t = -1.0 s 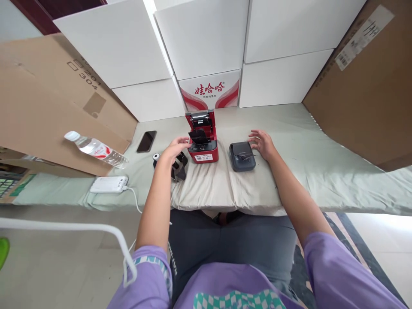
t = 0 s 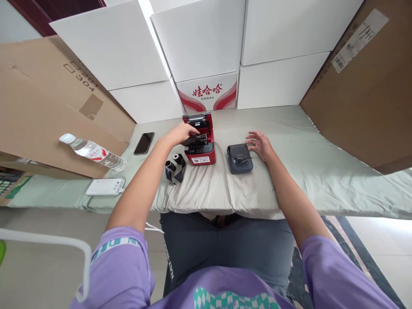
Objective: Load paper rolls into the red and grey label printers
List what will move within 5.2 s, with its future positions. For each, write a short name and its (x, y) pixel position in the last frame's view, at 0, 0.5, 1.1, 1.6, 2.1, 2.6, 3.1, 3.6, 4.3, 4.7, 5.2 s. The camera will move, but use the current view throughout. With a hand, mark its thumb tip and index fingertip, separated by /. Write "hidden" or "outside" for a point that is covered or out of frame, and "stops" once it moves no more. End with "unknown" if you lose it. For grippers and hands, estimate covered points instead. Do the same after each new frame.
black paper roll with wide printed tail: (198, 138) (147, 153) (141, 166) stops
thin black paper roll: (170, 167) (170, 167) (170, 167) (168, 164) (156, 139) (158, 152) (161, 169) (164, 165) stops
paper roll with long dark tail: (179, 160) (179, 160) (179, 160) (179, 160) (179, 160) (179, 160) (179, 160) (173, 142) (193, 134) (197, 137) (202, 143)
left hand: (197, 138)/(198, 133) (145, 154)/(148, 148) (146, 160)/(140, 156) (168, 168)/(169, 160) (156, 138)/(156, 138) (158, 155)/(156, 151) (172, 164)/(170, 157) (172, 141)/(175, 134) (192, 135)/(193, 127) (196, 138)/(198, 132) (201, 142)/(203, 138)

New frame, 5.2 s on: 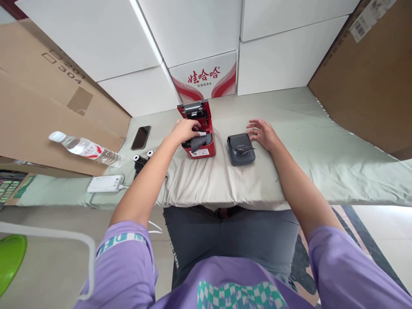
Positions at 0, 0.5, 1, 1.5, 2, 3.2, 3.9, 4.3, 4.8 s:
left hand: (199, 134)/(202, 130) (198, 107)/(198, 104) (202, 119)/(197, 134) (203, 126)/(205, 129) (232, 156)/(231, 153) stops

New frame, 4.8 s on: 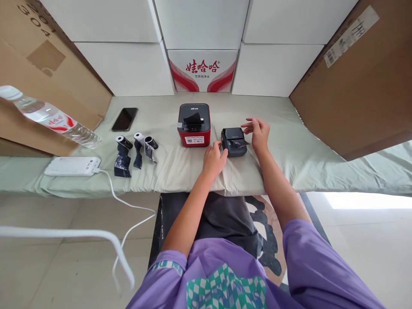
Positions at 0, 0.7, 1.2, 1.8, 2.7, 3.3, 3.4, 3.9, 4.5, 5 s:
grey label printer: (234, 142) (230, 138) (228, 137) (224, 137) (224, 137) (224, 137) (224, 136) (226, 136) (231, 138) (229, 142)
black paper roll with wide printed tail: (124, 143) (124, 143) (124, 143) (124, 143) (96, 138) (216, 158) (232, 159) (227, 130) (230, 144) (230, 144)
black paper roll with white ends: hidden (232, 136) (234, 133) (163, 135) (168, 144) stops
right hand: (254, 114)/(245, 121) (248, 119)/(243, 118) (233, 138)/(231, 133) (161, 132)/(164, 129) (110, 140)/(98, 141) (226, 154)/(217, 142) (237, 155)/(236, 145) (234, 132)/(226, 126) (232, 120)/(228, 118) (232, 133)/(230, 134)

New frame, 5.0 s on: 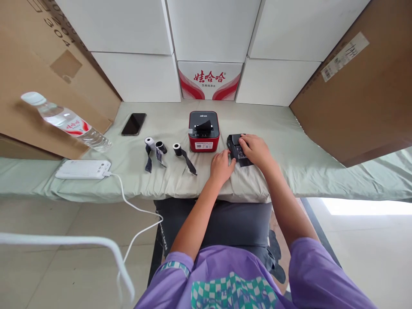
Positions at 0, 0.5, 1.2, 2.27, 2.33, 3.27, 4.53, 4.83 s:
red label printer: (203, 131) (203, 131) (203, 131) (193, 126) stops
grey label printer: (238, 149) (237, 146) (228, 147) stops
white paper roll with black tail: (150, 143) (150, 143) (150, 143) (150, 143) (150, 143) (150, 143) (150, 143) (141, 133)
paper roll with long dark tail: (203, 127) (203, 127) (203, 127) hidden hidden (203, 124) (130, 152) (130, 152)
left hand: (233, 160)/(232, 154) (233, 160)/(232, 154) (166, 153)/(161, 152) (171, 161)/(171, 163) (171, 161)/(171, 163) (181, 163)/(181, 165) (185, 171)/(185, 171) (188, 167)/(189, 167)
right hand: (240, 141)/(237, 141) (236, 145)/(237, 147) (210, 178)/(203, 175) unknown

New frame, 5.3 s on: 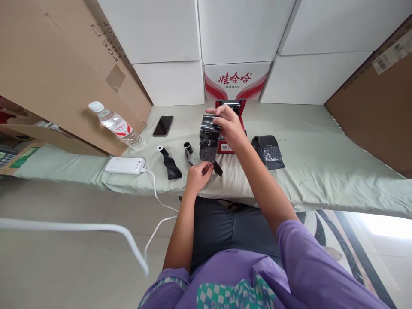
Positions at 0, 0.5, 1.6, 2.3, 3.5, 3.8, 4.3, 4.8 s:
white paper roll with black tail: (211, 123) (253, 121) (228, 131) stops
left hand: (211, 167)/(213, 168) (211, 167)/(212, 168) (211, 166)/(212, 169) (210, 166)/(211, 169) (257, 174)/(256, 159) (252, 163)/(254, 146) (246, 161)/(253, 147) (247, 161)/(253, 146)
right hand: (209, 121)/(210, 115) (247, 118)/(241, 115) (225, 129)/(224, 132) (226, 104)/(227, 115) (287, 133)/(276, 133) (283, 140)/(280, 134) (284, 139)/(282, 131) unknown

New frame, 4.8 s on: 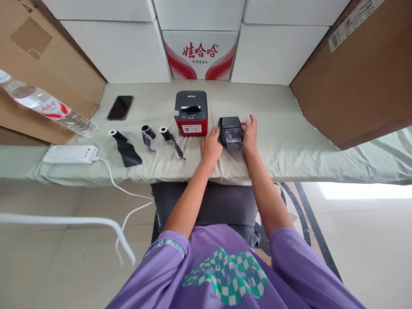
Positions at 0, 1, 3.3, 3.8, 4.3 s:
grey label printer: (230, 133) (230, 126) (228, 120) stops
black paper roll with wide printed tail: (233, 136) (232, 125) (130, 138) stops
black paper roll with white ends: (165, 134) (165, 134) (233, 121) (241, 129) (242, 125)
left hand: (214, 142)/(221, 127) (217, 142)/(219, 126) (221, 141)/(221, 128) (224, 143)/(220, 130) (220, 143)/(222, 129)

